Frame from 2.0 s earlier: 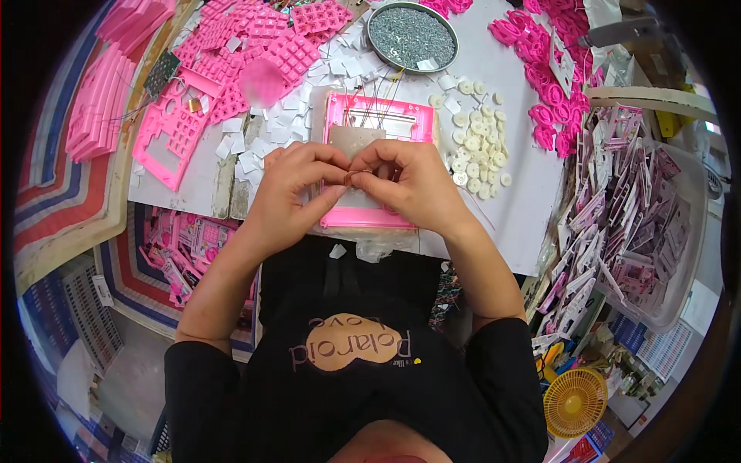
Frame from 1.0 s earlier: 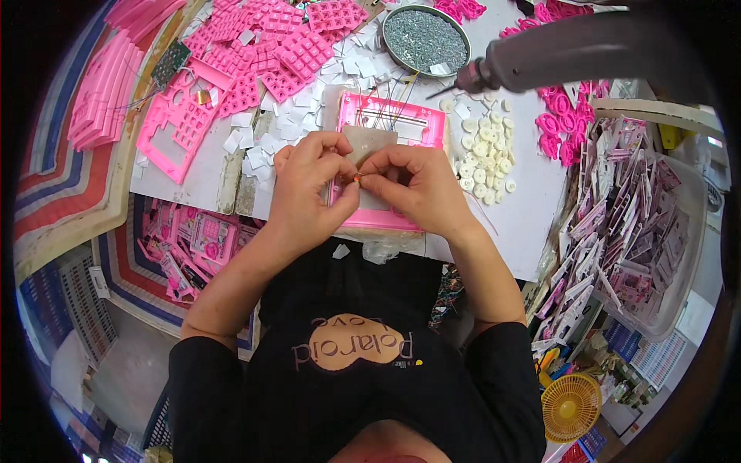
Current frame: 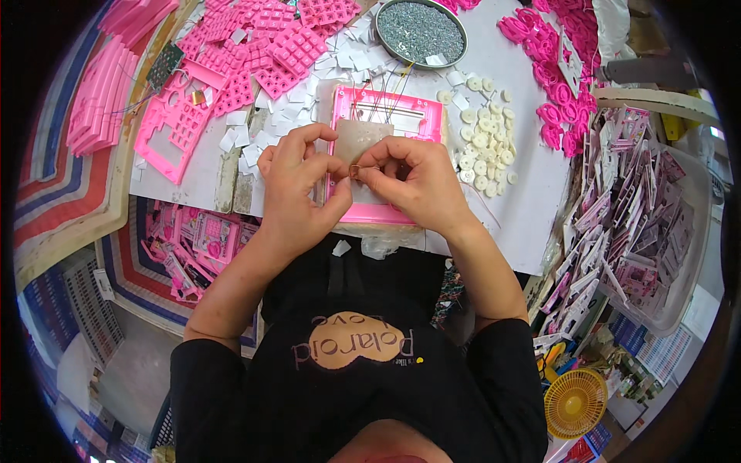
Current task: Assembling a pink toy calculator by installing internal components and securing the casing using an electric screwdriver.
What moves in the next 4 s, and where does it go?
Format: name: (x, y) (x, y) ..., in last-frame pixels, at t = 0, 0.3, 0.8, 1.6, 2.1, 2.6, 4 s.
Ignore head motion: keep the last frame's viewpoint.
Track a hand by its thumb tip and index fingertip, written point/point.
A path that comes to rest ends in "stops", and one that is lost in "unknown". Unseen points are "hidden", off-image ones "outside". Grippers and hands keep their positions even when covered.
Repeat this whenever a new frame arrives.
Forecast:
small copper plate with wires: (353, 172) (353, 174) (353, 184) (356, 182) (353, 185) (348, 185) (353, 190)
left hand: (339, 186)/(339, 176) (343, 189)/(343, 178) (345, 193)/(342, 183) (347, 190)/(344, 180) (342, 193)/(341, 180) (337, 191)/(338, 180) (347, 181)/(353, 166)
right hand: (362, 174)/(363, 168) (362, 178)/(362, 169) (366, 187)/(362, 175) (363, 183)/(364, 177) (363, 185)/(360, 178) (360, 189)/(364, 179) (366, 206)/(362, 193)

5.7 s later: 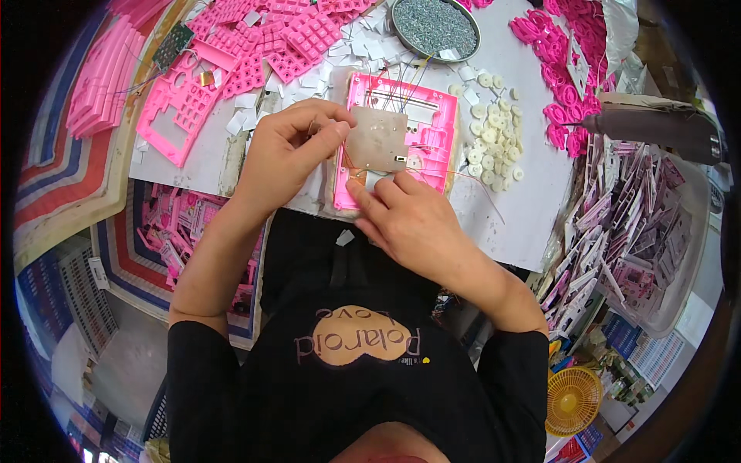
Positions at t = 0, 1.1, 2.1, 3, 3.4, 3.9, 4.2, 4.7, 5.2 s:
left hand: (337, 125)/(341, 142) (349, 178)/(358, 158) (385, 219)/(400, 210) (381, 226)/(416, 214) (385, 228)/(414, 212) (353, 99)/(362, 94) (363, 97)/(368, 88) (376, 98)/(373, 90) (361, 104)/(362, 96)
right hand: (365, 215)/(358, 182) (424, 188)/(418, 173) (420, 221)/(420, 212) (430, 228)/(429, 213) (437, 187)/(431, 169) (382, 101)/(399, 99) (394, 107)/(403, 105) (402, 114)/(404, 97) (380, 89)/(393, 89)

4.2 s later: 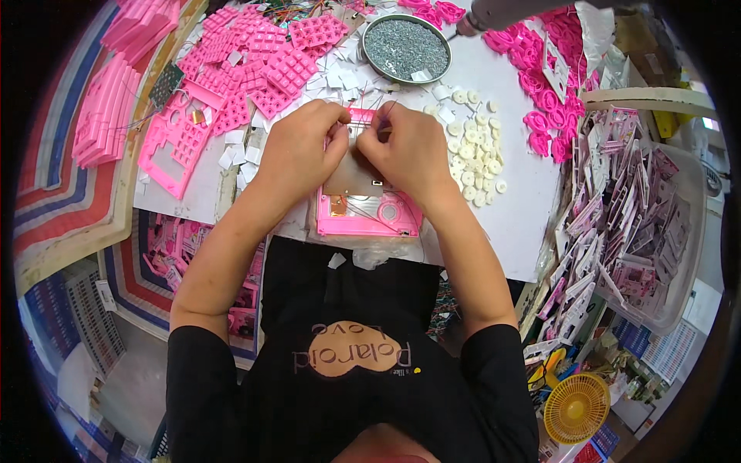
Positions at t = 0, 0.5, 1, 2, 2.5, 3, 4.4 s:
left hand: (339, 128)/(343, 119) (352, 127)/(350, 119) (337, 135)/(337, 126) (327, 120)/(327, 112) (358, 122)/(360, 110) (361, 133)/(358, 127) (377, 139)/(371, 131)
right hand: (370, 133)/(379, 131) (376, 140)/(377, 124) (356, 118)/(370, 115) (340, 206)/(327, 186) (368, 186)/(354, 186) (389, 132)/(388, 123) (392, 150)/(400, 140)

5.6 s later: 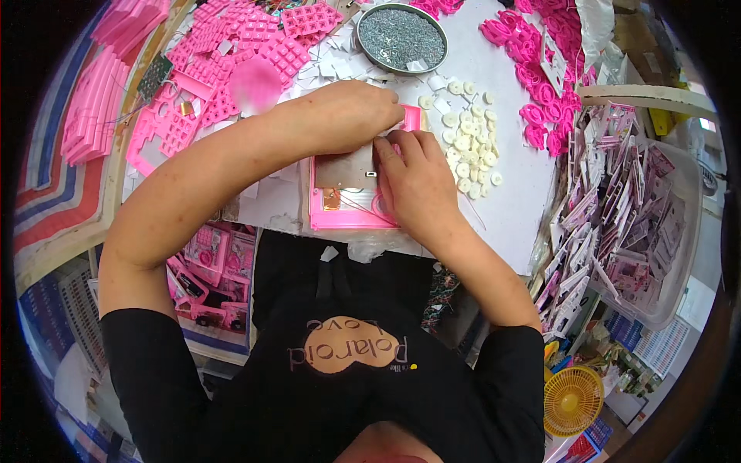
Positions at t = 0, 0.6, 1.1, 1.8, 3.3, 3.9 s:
black plastic module: hidden hidden hidden hidden (357, 160) (385, 137)
left hand: (371, 127)/(376, 122) (339, 98)/(333, 87) (344, 134)/(345, 120) (325, 134)/(326, 126) (318, 118)/(315, 111) (327, 120)/(328, 111)
right hand: (386, 167)/(380, 137) (388, 157)/(383, 128) (374, 131)/(376, 121) (466, 20)/(464, 10) (357, 151)/(347, 127) (410, 158)/(404, 115)

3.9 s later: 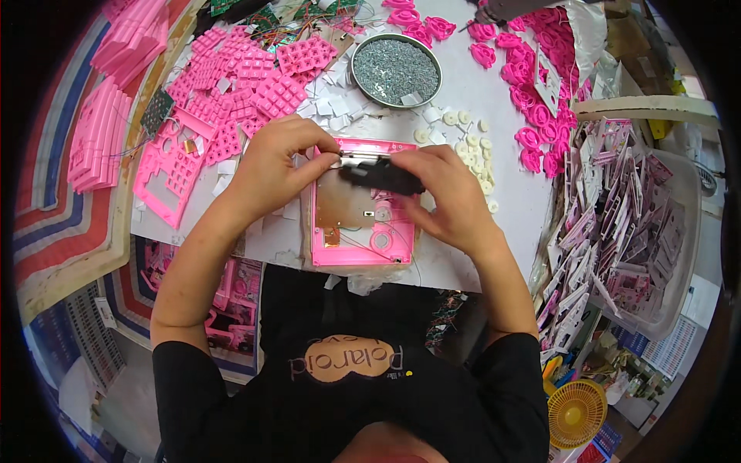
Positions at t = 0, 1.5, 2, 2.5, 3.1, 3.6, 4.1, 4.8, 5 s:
black plastic module: (382, 177) (360, 205) stops
left hand: (326, 160)/(326, 151) (326, 209)/(346, 186) (339, 185)/(344, 178) (344, 185)/(343, 178) (345, 183)/(345, 174) (342, 190)/(344, 180) stops
right hand: (407, 195)/(400, 155) (384, 224)/(365, 182) (382, 211)/(364, 180) (386, 221)/(365, 180) (385, 219)/(368, 175) (385, 225)/(367, 184) (385, 223)/(370, 178) (383, 225)/(370, 182) (385, 224)/(368, 187)

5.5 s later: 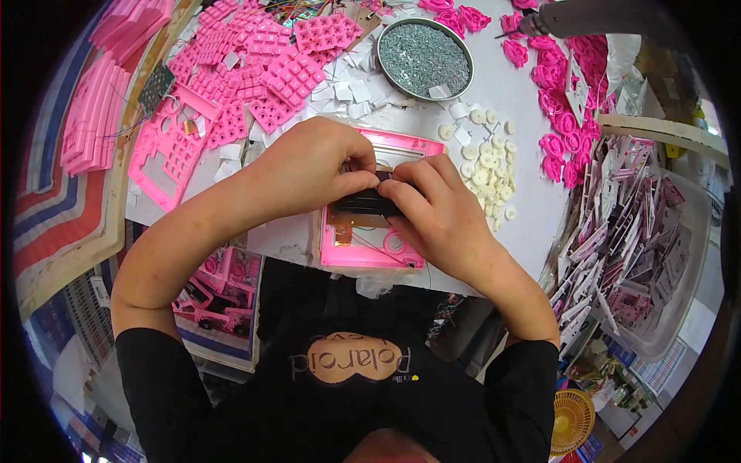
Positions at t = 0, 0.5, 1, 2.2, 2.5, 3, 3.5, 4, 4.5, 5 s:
grey electric screwdriver: (596, 17) (596, 17) (596, 17) (614, 298) (607, 267) (581, 252) (581, 211) (621, 80) stops
black plastic module: (370, 197) (371, 198) (387, 195) (398, 193) (387, 196) (375, 204) (377, 208) (376, 192) (371, 197) (391, 203)
left hand: (365, 182)/(362, 172) (369, 182)/(365, 173) (398, 129)/(383, 123) (390, 214)/(390, 206) (373, 218)/(368, 173) (356, 230)/(354, 189) (350, 237)/(349, 196) (345, 211)/(368, 171) (341, 187)/(351, 160) (344, 166)/(353, 149)
right hand: (400, 216)/(388, 189) (402, 217)/(390, 183) (657, 230)/(688, 225) (515, 322)/(561, 245) (528, 266)/(561, 198) (501, 264)/(531, 194) (510, 205)/(530, 128) (396, 223)/(403, 167) (389, 220)/(385, 179) (407, 228)/(414, 187)

